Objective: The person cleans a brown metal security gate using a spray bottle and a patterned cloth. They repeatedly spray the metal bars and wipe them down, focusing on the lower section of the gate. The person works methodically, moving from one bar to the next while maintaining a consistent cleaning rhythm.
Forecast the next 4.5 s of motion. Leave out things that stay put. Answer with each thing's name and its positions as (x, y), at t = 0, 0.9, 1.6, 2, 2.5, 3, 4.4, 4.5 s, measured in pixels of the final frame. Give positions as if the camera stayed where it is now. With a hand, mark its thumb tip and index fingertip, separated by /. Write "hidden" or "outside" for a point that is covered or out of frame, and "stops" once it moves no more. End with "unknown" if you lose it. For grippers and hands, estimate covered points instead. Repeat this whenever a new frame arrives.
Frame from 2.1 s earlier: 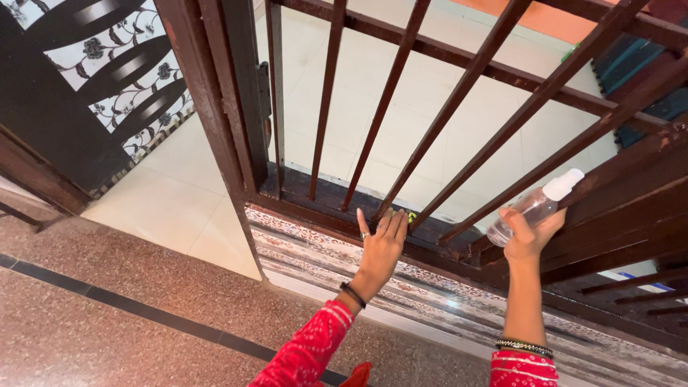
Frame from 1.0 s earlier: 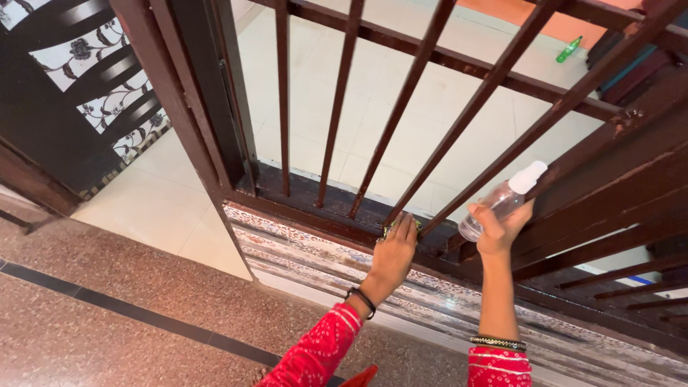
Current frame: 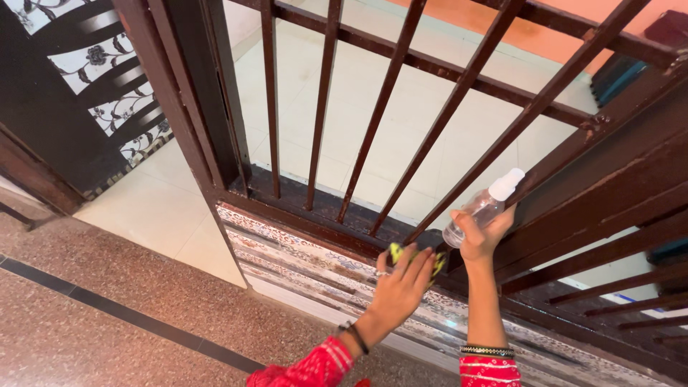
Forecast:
yellow and black patterned cloth: (417, 258) (403, 257) (433, 119) (448, 111) (436, 145) (399, 205) (398, 105) (390, 126)
left hand: (421, 278)/(426, 255) (415, 279)/(433, 245) (464, 124)/(440, 93) (457, 129)/(425, 82) (445, 158)/(429, 138) (403, 214)/(394, 197) (404, 113)/(392, 93) (396, 133)/(385, 113)

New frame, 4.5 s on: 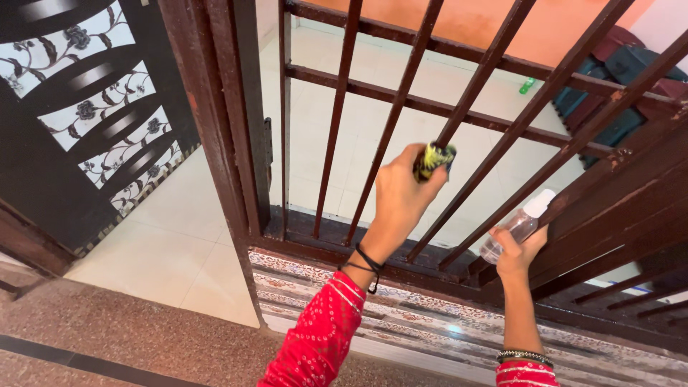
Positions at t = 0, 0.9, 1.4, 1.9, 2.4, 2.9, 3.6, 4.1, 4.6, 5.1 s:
yellow and black patterned cloth: (434, 159) (381, 247) (338, 148) (391, 155) (370, 208) (356, 238) (347, 111) (339, 162) (326, 216) (319, 230)
left hand: (443, 165)/(427, 147) (383, 257)/(378, 239) (350, 169)/(338, 143) (391, 166)/(382, 148) (370, 217)/(362, 200) (356, 248)/(355, 231) (351, 119)/(343, 102) (340, 171)/(331, 153) (327, 223)/(319, 207) (323, 245)/(317, 224)
right hand: (499, 228)/(520, 210) (501, 226)/(530, 201) (501, 224)/(527, 204) (504, 226)/(534, 201) stops

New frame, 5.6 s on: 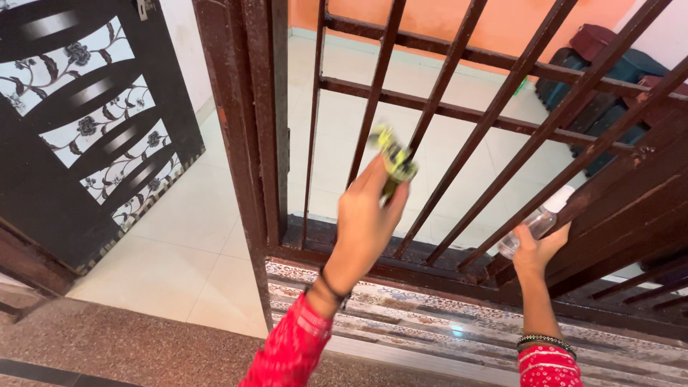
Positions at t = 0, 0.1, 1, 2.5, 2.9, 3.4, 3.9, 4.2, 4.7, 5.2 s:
clear spray bottle with white nozzle: (536, 223) (536, 223) (539, 227) (545, 232) (545, 232) (543, 231) (544, 230) (543, 233) (540, 234) (545, 292)
yellow and black patterned cloth: (394, 157) (421, 135) (387, 209) (449, 185) (417, 226) (406, 257) (528, 153) (479, 202) (437, 249) (446, 270)
left hand: (403, 182)/(395, 154) (423, 156)/(412, 125) (386, 222)/(377, 205) (450, 203)/(444, 184) (420, 241)/(414, 227) (425, 272)/(418, 271) (531, 181)/(517, 159) (483, 226)/(473, 212) (439, 272)/(433, 262) (457, 288)/(447, 259)
right hand: (521, 225)/(550, 200) (521, 226)/(551, 201) (520, 229)/(549, 201) (525, 236)/(556, 204) (526, 235)/(553, 207) (524, 235)/(552, 207) (523, 234)/(554, 204) (523, 235)/(551, 208) (520, 240)/(554, 206) (515, 281)/(579, 262)

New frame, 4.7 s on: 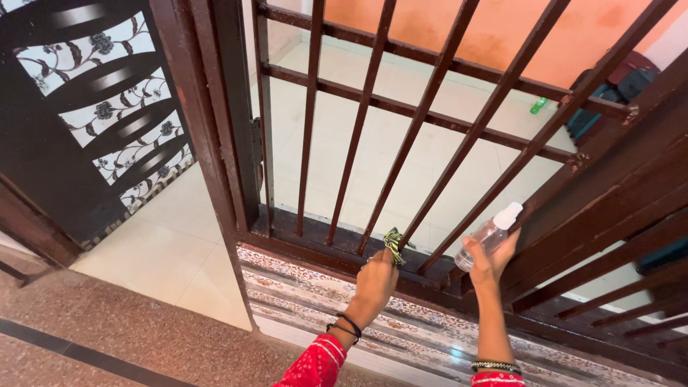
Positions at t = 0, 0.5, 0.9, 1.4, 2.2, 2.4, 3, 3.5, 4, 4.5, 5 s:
clear spray bottle with white nozzle: (489, 236) (472, 288) (420, 307) (375, 292) (299, 169) (297, 177) (302, 185) (305, 183) (302, 165) stops
yellow and black patterned cloth: (394, 244) (385, 259) (434, 290) (406, 314) (497, 181) (468, 201) (441, 247) (443, 265) (457, 170) (411, 227) (402, 240)
left hand: (394, 266)/(390, 256) (393, 277)/(387, 248) (419, 328)/(429, 288) (386, 311)/(393, 277) (316, 176)/(313, 167) (315, 179)/(309, 167) (325, 188)/(314, 176) (327, 188)/(315, 172) (321, 174)/(313, 149) (322, 171)/(318, 156) (321, 168)/(315, 153)
right hand: (468, 241)/(506, 211) (446, 275)/(505, 261) (447, 314)/(446, 266) (403, 301)/(404, 301) (535, 179)/(518, 173) (501, 198)/(471, 189) (465, 251)/(447, 238) (447, 265)/(458, 263) (455, 162)/(461, 159) (421, 225)/(412, 223) (411, 239)/(403, 234)

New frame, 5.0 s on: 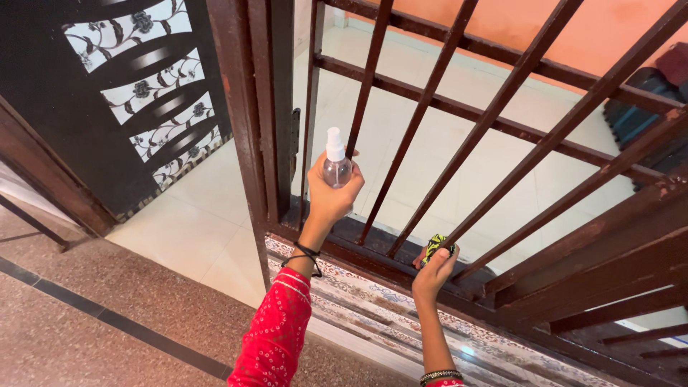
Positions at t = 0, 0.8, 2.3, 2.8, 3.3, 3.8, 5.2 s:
yellow and black patterned cloth: (436, 248) (482, 159) (393, 170) (366, 239) (369, 242) (358, 257) (318, 218)
right hand: (447, 248)/(438, 241) (472, 162)/(487, 145) (387, 170)/(411, 147) (369, 247)/(375, 233) (373, 250)/(377, 233) (368, 267)/(366, 247) (320, 231)/(325, 222)

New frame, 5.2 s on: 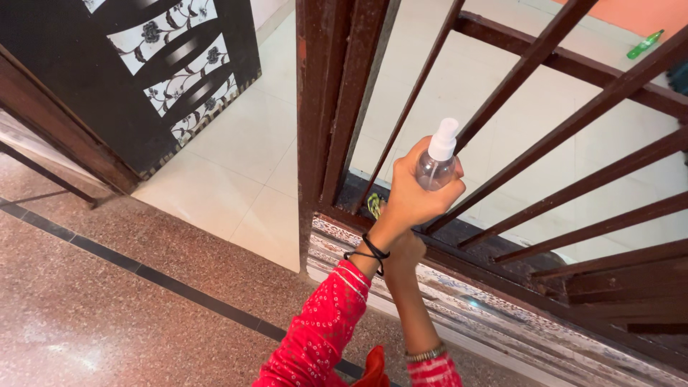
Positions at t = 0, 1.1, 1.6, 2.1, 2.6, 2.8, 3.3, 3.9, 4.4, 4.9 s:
yellow and black patterned cloth: (376, 205) (431, 255) (441, 228) (485, 253) (531, 279) (524, 288) (525, 287) (517, 309) (567, 307) (570, 297)
left hand: (459, 177)/(455, 162) (458, 177)/(452, 142) (459, 174)/(453, 139) (459, 176)/(455, 140) (458, 173)/(452, 134) (458, 172)/(454, 136) (456, 169)/(452, 135) (452, 166)/(450, 133) (461, 164)/(460, 132) (463, 164)/(462, 133)
right hand: (380, 222)/(385, 210) (426, 266)/(428, 249) (393, 242)/(412, 229) (379, 246)/(389, 222) (493, 293)/(520, 275) (493, 304)/(519, 275) (507, 306)/(519, 275) (514, 328)/(521, 310) (541, 319)/(558, 296) (546, 311)/(556, 291)

